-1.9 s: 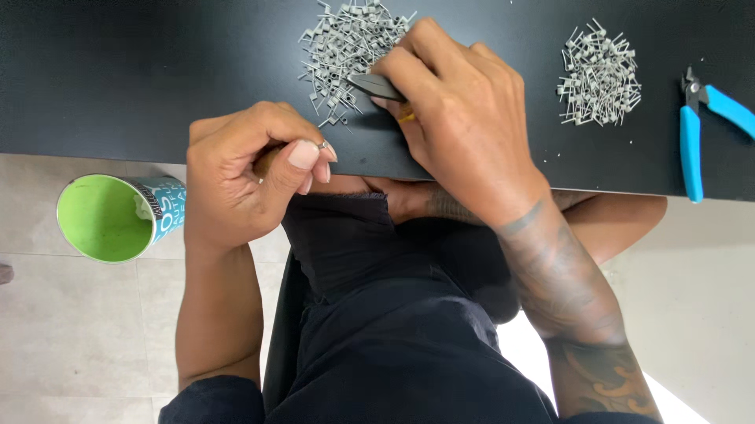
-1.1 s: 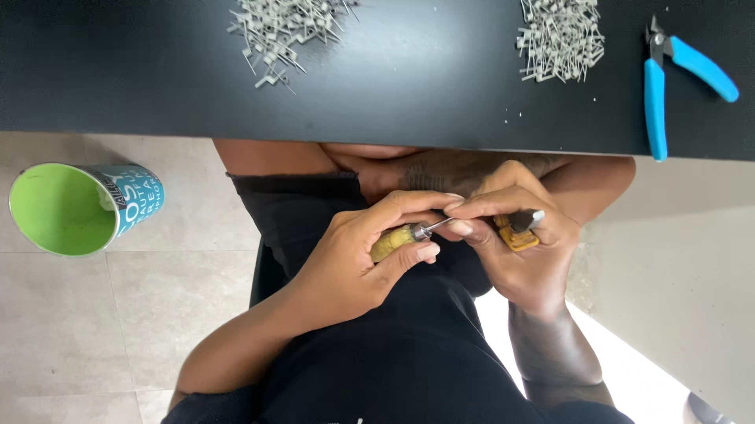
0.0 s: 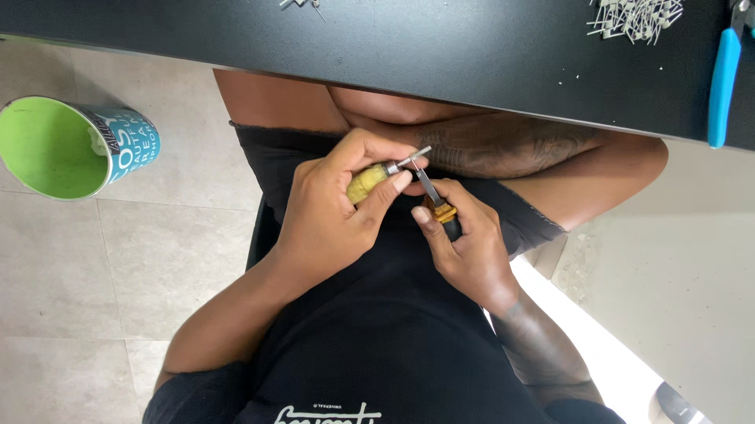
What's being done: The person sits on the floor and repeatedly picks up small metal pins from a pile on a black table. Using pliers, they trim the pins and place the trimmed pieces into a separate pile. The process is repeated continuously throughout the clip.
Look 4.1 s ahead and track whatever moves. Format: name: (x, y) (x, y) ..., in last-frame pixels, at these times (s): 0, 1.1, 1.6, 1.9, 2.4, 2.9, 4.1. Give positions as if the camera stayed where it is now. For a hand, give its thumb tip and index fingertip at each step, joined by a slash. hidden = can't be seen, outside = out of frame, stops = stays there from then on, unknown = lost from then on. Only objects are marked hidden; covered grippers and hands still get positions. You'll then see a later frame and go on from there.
yellow and black pliers: (442, 211) (452, 209) (456, 227) (487, 291) (481, 291) (503, 237) (476, 221)
small yellow-handled screwdriver: (376, 177) (373, 188) (374, 192) (387, 242) (411, 341) hidden (397, 219)
small grey two-pin component: (414, 160) (420, 171) (421, 188) hidden hidden hidden (426, 195)
left hand: (410, 178)/(412, 155) (413, 170)/(412, 180) (414, 176)/(413, 200) (430, 278)/(422, 315) (421, 334)/(397, 396) (411, 192)/(428, 212) (417, 176)/(423, 225)
right hand: (417, 210)/(411, 189) (426, 206)/(422, 188) (431, 216)/(425, 198) (468, 268)/(444, 256) (461, 250)/(446, 258) (470, 222)/(464, 200) (448, 205)/(437, 198)

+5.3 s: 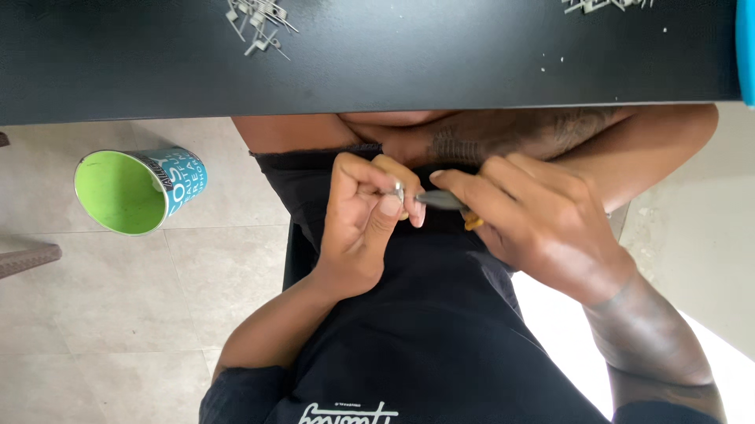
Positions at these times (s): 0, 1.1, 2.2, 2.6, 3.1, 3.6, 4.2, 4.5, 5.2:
yellow and black pliers: (465, 210) (412, 238) (417, 244) (443, 250) (421, 254) (420, 272) (426, 294) (448, 274) (426, 229)
small yellow-handled screwdriver: (399, 203) (333, 261) (345, 263) (352, 265) (353, 263) (341, 277) (348, 326) (330, 243) (357, 197)
small grey two-pin component: (400, 192) (338, 257) (349, 261) (354, 263) (355, 257) (346, 273) (354, 319) (369, 267) (390, 193)
left hand: (400, 192)/(391, 185) (332, 251)/(322, 245) (342, 254)/(333, 248) (342, 256)/(343, 256) (339, 264)/(347, 257) (329, 273)/(337, 273) (344, 308)/(344, 310) (354, 254)/(353, 263) (383, 181)/(368, 204)
right hand: (455, 198)/(438, 178) (397, 223)/(380, 191) (410, 211)/(381, 198) (442, 227)/(405, 200) (430, 221)/(391, 208) (416, 237)/(388, 223) (425, 248)/(397, 250) (456, 238)/(423, 236) (403, 237)/(392, 206)

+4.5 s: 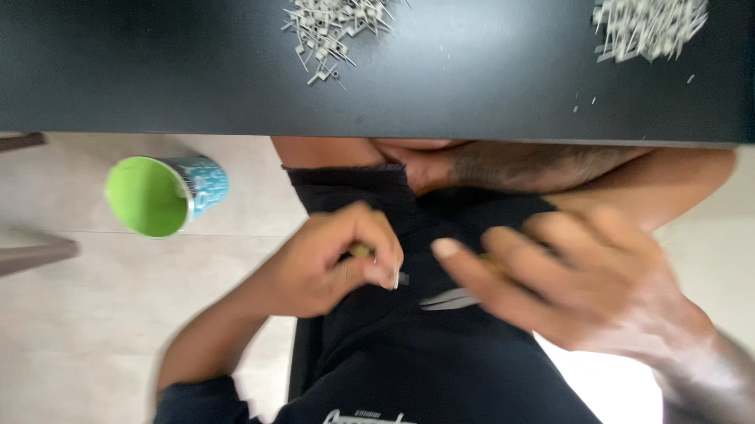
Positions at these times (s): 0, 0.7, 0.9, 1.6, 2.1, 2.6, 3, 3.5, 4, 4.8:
yellow and black pliers: (474, 292) (449, 248) (444, 246) (448, 251) (516, 240) (739, 201) (617, 114) (372, 103) (577, 214) (480, 229)
small yellow-handled screwdriver: (366, 254) (388, 214) (390, 215) (392, 216) (416, 218) (459, 239) (490, 254) (466, 282) (432, 228) (393, 207)
small grey two-pin component: (401, 279) (418, 211) (416, 213) (416, 216) (435, 222) (568, 85) hidden hidden hidden hidden
small grey two-pin component: hidden hidden hidden hidden hidden hidden hidden hidden (499, 198) (427, 183)
left hand: (388, 266)/(385, 274) (414, 200)/(399, 220) (412, 201)/(397, 220) (405, 211)/(394, 227) (441, 207)/(425, 223) (495, 86)/(506, 94) (520, 256)/(501, 272) (492, 290)/(491, 305) (465, 235)/(483, 178) (428, 209)/(425, 186)
right hand: (483, 259)/(452, 254) (426, 255)/(417, 224) (421, 253)/(415, 226) (425, 255)/(420, 232) (480, 251)/(470, 214) (689, 199)/(693, 156) (558, 91)/(603, 110) (350, 85)/(379, 81) (501, 202)/(514, 195) (456, 227)/(461, 190)

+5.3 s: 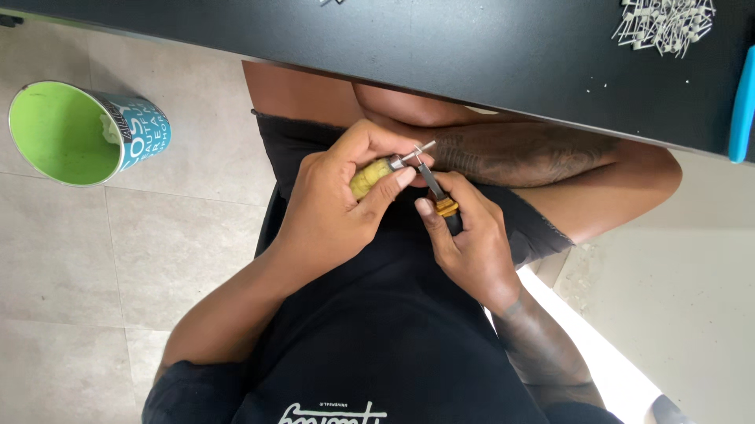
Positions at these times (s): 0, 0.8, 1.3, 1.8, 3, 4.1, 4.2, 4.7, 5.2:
yellow and black pliers: (445, 205) (467, 215) (464, 215) (475, 233) (489, 228) (495, 219) (497, 219) (489, 217) (490, 205)
small yellow-handled screwdriver: (379, 172) (398, 181) (387, 186) (391, 196) hidden (417, 215) (417, 216) (426, 204) (432, 200)
small grey two-pin component: (419, 153) (432, 169) (432, 176) (439, 192) hidden (446, 189) (447, 190) (439, 182) (433, 172)
left hand: (415, 177)/(417, 153) (421, 181)/(425, 176) (429, 168)/(421, 182) (433, 182)/(432, 198) (429, 188)/(449, 197) (443, 172)/(433, 219) (443, 169)/(437, 219) (435, 169)/(431, 201) (433, 181)/(432, 166)
right hand: (421, 201)/(416, 184) (440, 209)/(432, 192) (436, 212)/(432, 189) (453, 224)/(445, 203) (459, 220)/(456, 192) (473, 202)/(465, 188) (474, 207)/(462, 190) (492, 194)/(466, 187) (488, 186)/(472, 175)

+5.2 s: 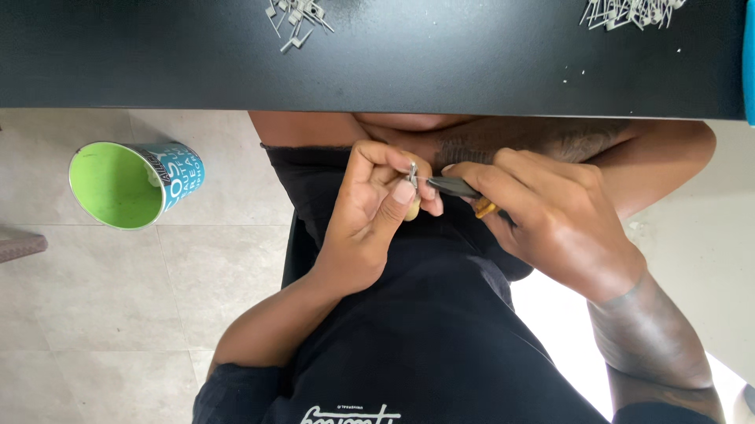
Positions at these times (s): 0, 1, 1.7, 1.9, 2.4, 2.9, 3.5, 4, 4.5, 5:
yellow and black pliers: (479, 199) (425, 246) (424, 248) (425, 248) (448, 243) (422, 253) (423, 269) (433, 291) (520, 270) (433, 231)
small yellow-handled screwdriver: (413, 203) (329, 255) (352, 268) (353, 267) (349, 266) (356, 261) (348, 274) (354, 318) (370, 248) (383, 191)
small grey two-pin component: (414, 174) (345, 244) (361, 261) (361, 260) (358, 257) (360, 251) (357, 263) (363, 310) (387, 195) (411, 192)
left hand: (410, 184)/(410, 170) (325, 248)/(310, 244) (347, 257)/(352, 253) (350, 256)/(357, 253) (337, 253)/(344, 250) (340, 257)/(344, 255) (341, 252)/(342, 264) (349, 298)/(352, 301) (385, 194)/(381, 210) (404, 179)/(391, 200)
right hand: (476, 180)/(455, 172) (435, 232)/(390, 194) (426, 203)/(392, 199) (425, 206)/(392, 200) (425, 238)/(405, 194) (435, 227)/(393, 207) (421, 238)/(397, 222) (432, 248)/(408, 247) (493, 252)/(476, 225) (411, 238)/(400, 207)

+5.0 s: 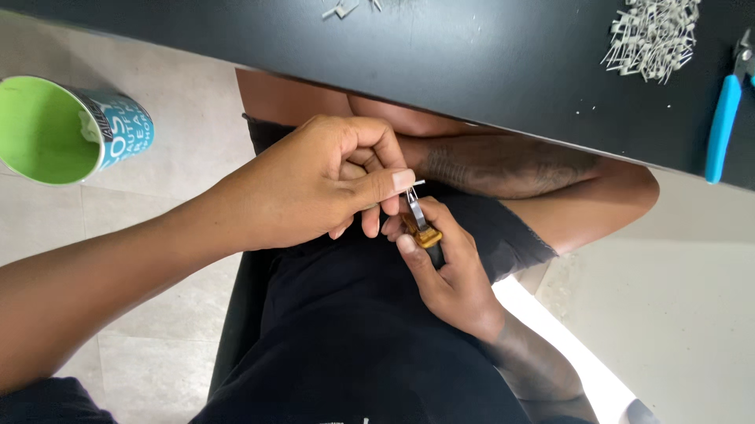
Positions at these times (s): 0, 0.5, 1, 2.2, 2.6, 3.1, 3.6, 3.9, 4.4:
yellow and black pliers: (426, 234) (422, 231) (426, 235) (600, 166) (613, 92) (353, 51) (559, 222) (565, 236) (561, 220)
small yellow-handled screwdriver: (392, 186) (387, 184) (384, 189) hidden outside (237, 22) (396, 189) (437, 218) (427, 215)
small grey two-pin component: (410, 192) (409, 187) (405, 194) (518, 76) hidden hidden hidden hidden hidden
small grey two-pin component: hidden hidden hidden hidden hidden hidden hidden (503, 202) (487, 194)
left hand: (416, 177)/(399, 197) (396, 176)/(391, 192) (404, 184)/(384, 202) (361, 45)/(371, 72) outside/(281, 2) outside/(259, 38) (424, 188)/(447, 152) (465, 228)/(497, 179) (470, 230)/(485, 190)
right hand: (403, 238)/(395, 206) (397, 229)/(396, 202) (402, 234)/(397, 205) (575, 117)/(597, 142) (626, 15)/(602, 18) (365, 12)/(363, 17) (477, 186)/(481, 162) (504, 205)/(509, 197) (501, 217)/(553, 196)

